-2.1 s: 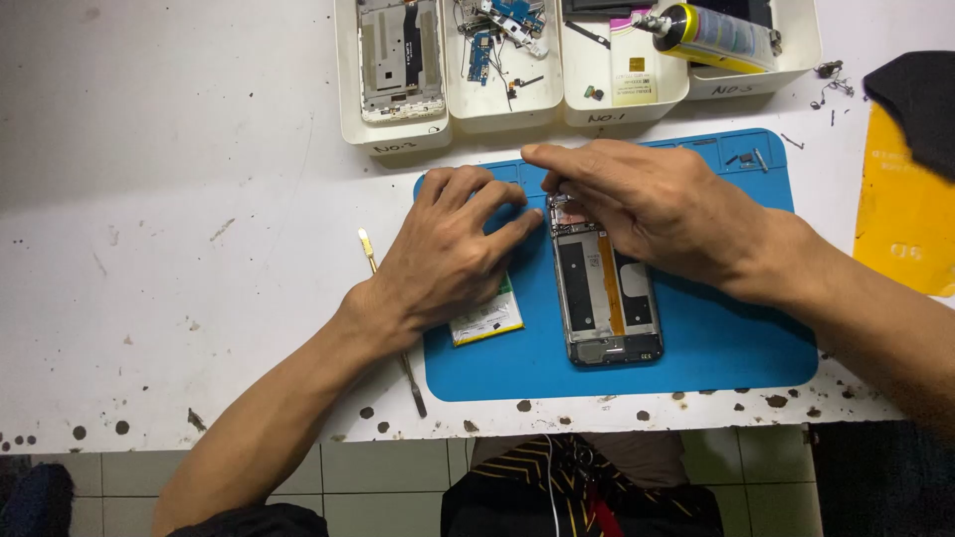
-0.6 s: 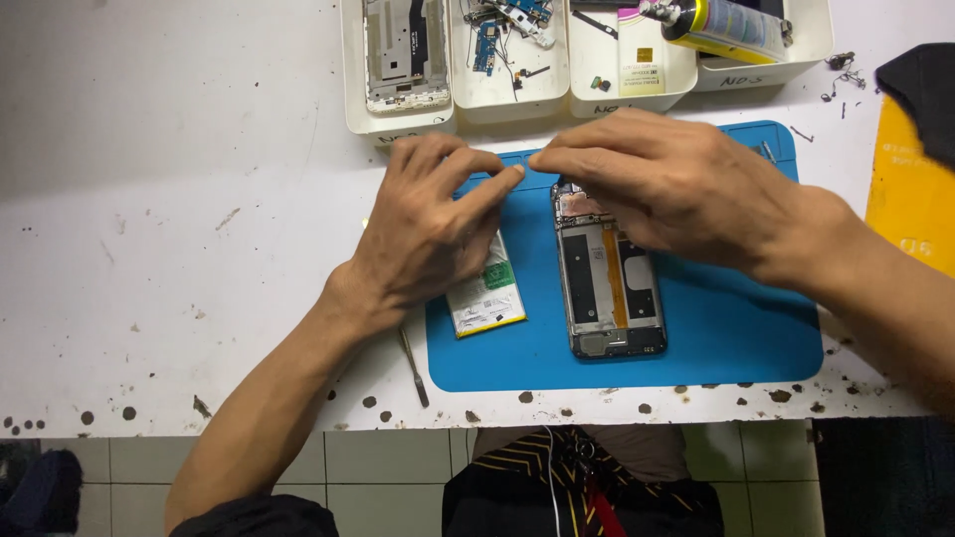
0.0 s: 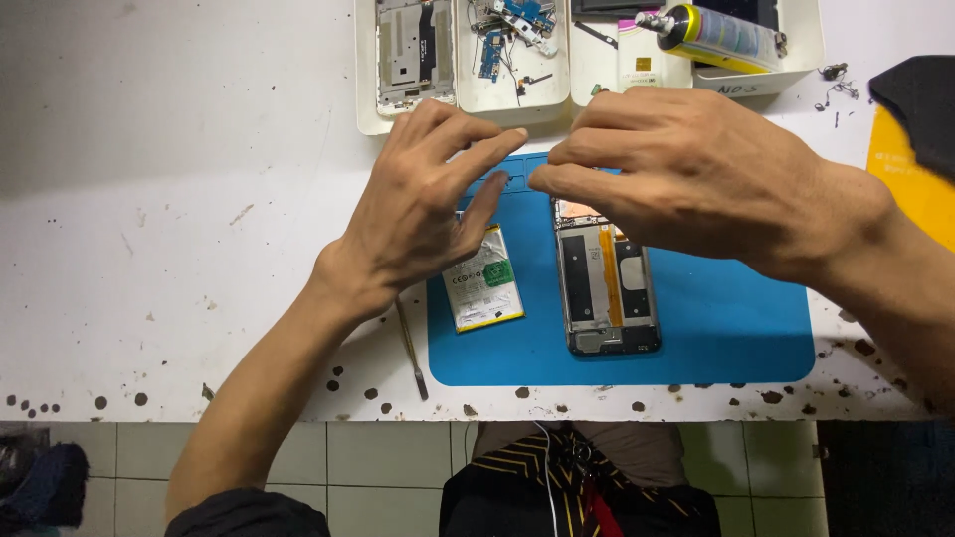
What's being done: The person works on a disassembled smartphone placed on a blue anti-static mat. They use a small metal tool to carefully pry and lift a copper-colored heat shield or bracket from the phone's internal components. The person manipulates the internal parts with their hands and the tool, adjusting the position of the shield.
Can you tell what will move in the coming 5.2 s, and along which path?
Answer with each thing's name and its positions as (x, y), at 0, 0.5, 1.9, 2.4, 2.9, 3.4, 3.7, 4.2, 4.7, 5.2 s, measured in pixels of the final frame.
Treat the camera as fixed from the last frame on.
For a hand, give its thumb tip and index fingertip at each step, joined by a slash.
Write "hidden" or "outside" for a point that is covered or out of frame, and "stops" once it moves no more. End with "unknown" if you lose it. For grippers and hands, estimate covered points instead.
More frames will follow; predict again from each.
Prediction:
left hand: (503, 172)/(519, 137) (512, 167)/(522, 135) (515, 179)/(527, 149) (665, 418)/(689, 401) (636, 427)/(701, 389) (642, 422)/(702, 386) stops
right hand: (578, 166)/(550, 175) (568, 187)/(550, 197) (570, 162)/(558, 163) (559, 169)/(549, 156) (569, 171)/(537, 170) (565, 162)/(546, 171) (569, 166)/(547, 172) (547, 174)/(559, 168) (567, 179)/(538, 166) (559, 176)/(555, 166)

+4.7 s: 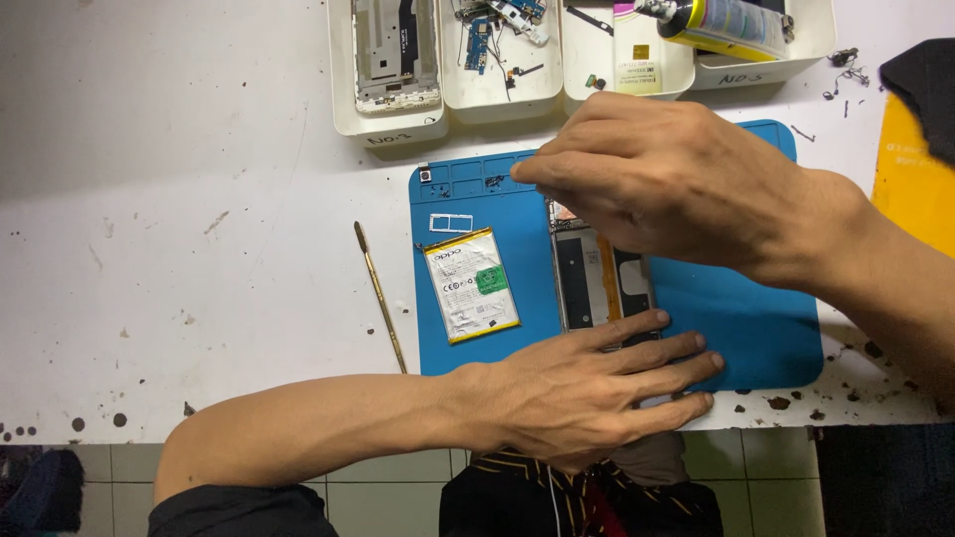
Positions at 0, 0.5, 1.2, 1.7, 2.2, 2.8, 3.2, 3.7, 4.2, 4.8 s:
left hand: (645, 434)/(703, 401) (646, 428)/(702, 399) (642, 432)/(700, 399) (647, 436)/(700, 401) (649, 430)/(701, 400) (644, 431)/(701, 400) (648, 428)/(701, 400) (646, 430)/(703, 401) (627, 449)/(704, 403) (638, 445)/(704, 402)
right hand: (560, 185)/(528, 172) (551, 182)/(546, 172) (544, 184)/(551, 183) (555, 184)/(548, 179) (559, 192)/(534, 172) (555, 186)/(537, 175) (549, 179)/(545, 175) (560, 199)/(525, 178) (558, 202)/(530, 194) (561, 190)/(545, 177)

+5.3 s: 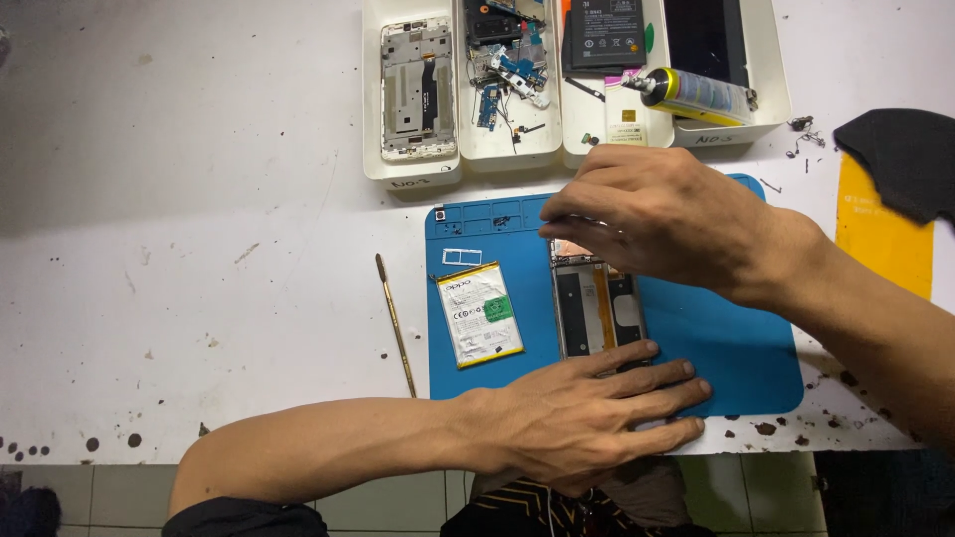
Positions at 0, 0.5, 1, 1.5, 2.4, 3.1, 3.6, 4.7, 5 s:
left hand: (634, 458)/(693, 424) (627, 464)/(695, 426) (637, 457)/(692, 424) (635, 461)/(695, 425) (623, 475)/(695, 425) (631, 468)/(696, 426) (635, 464)/(697, 425) (639, 458)/(696, 426) (632, 465)/(695, 424)
right hand: (549, 234)/(555, 217) (563, 239)/(531, 219) (556, 229)/(543, 222) (549, 229)/(544, 216) (561, 239)/(539, 220) (555, 234)/(545, 212) (561, 241)/(524, 219) (552, 223)/(545, 205) (565, 247)/(517, 214)

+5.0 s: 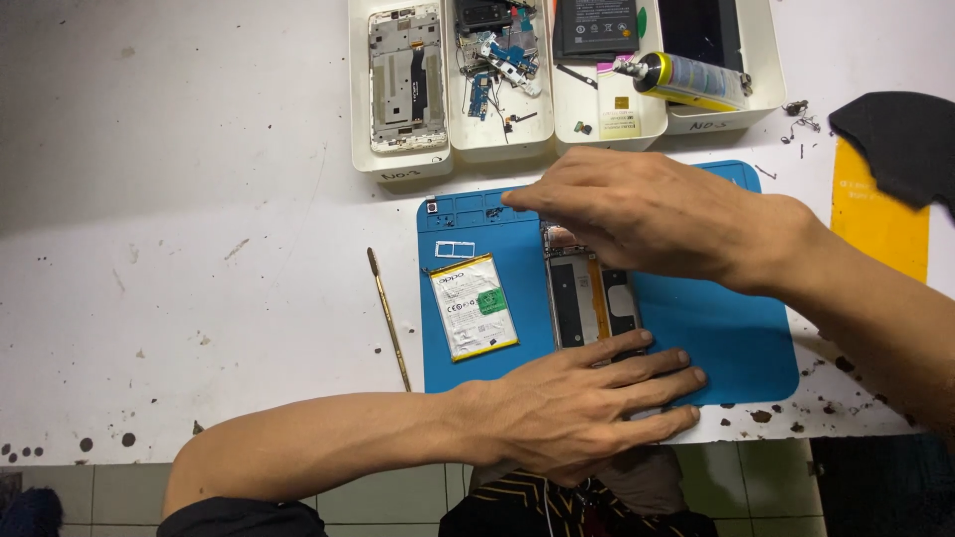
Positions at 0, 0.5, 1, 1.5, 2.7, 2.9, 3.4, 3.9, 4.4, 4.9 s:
small black-handled precision screwdriver: hidden hidden hidden hidden (579, 205) (570, 212) (579, 205) (631, 107) (648, 168) (627, 191)
left hand: (627, 455)/(690, 413) (633, 449)/(691, 414) (628, 449)/(691, 414) (629, 455)/(692, 415) (632, 451)/(690, 414) (628, 448)/(692, 416) (632, 447)/(692, 413) (616, 470)/(700, 420) (507, 239)/(486, 245) (295, 103)/(272, 158)
right hand: (558, 237)/(509, 204) (555, 232)/(532, 198) (538, 215)/(533, 195) (555, 234)/(519, 214) (533, 223)/(541, 202) (529, 231)/(534, 211) (533, 230)/(527, 214) (648, 112)/(626, 101) (666, 190)/(655, 149) (646, 214)/(625, 183)

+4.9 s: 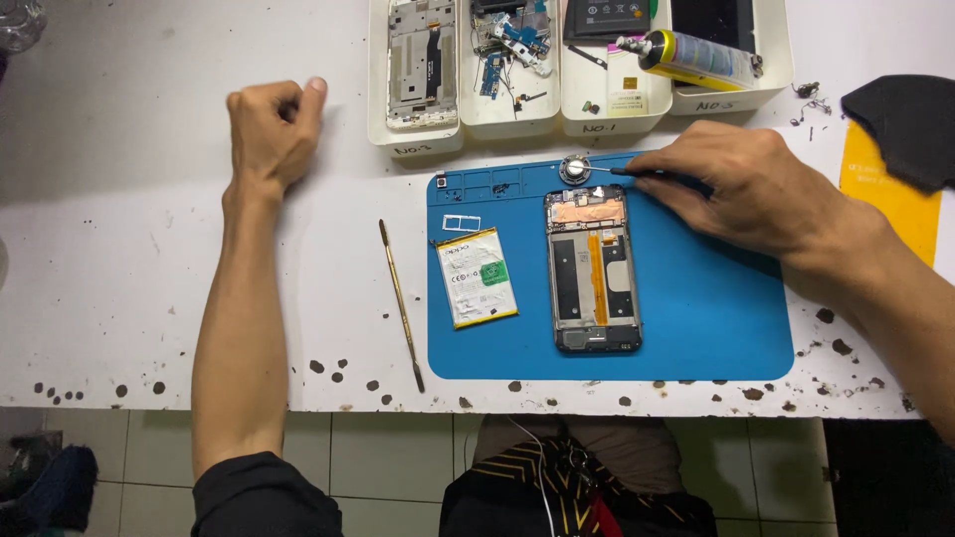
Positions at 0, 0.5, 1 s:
left hand: (317, 82)/(294, 134) (340, 110)/(316, 137) (339, 110)/(315, 137)

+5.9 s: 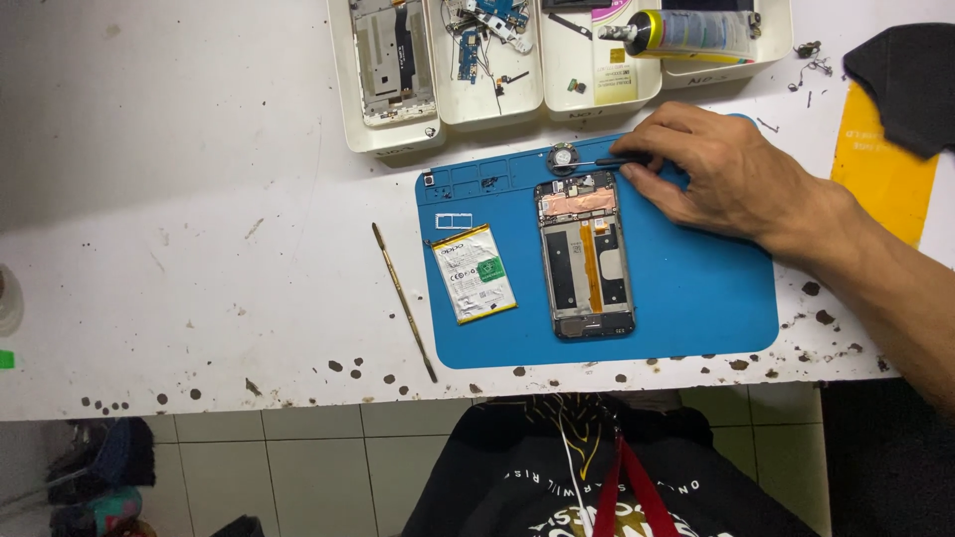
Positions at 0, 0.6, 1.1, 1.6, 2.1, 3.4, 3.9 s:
small black-handled precision screwdriver: (615, 161) (608, 163) (612, 158) (619, 155) (622, 153) (661, 169) (695, 182)
right hand: (627, 176)/(618, 144) (621, 176)/(609, 149) (620, 155)/(609, 148) (628, 170)/(618, 144) (635, 167)/(627, 141) (639, 184)/(633, 171) (683, 205)/(678, 188)

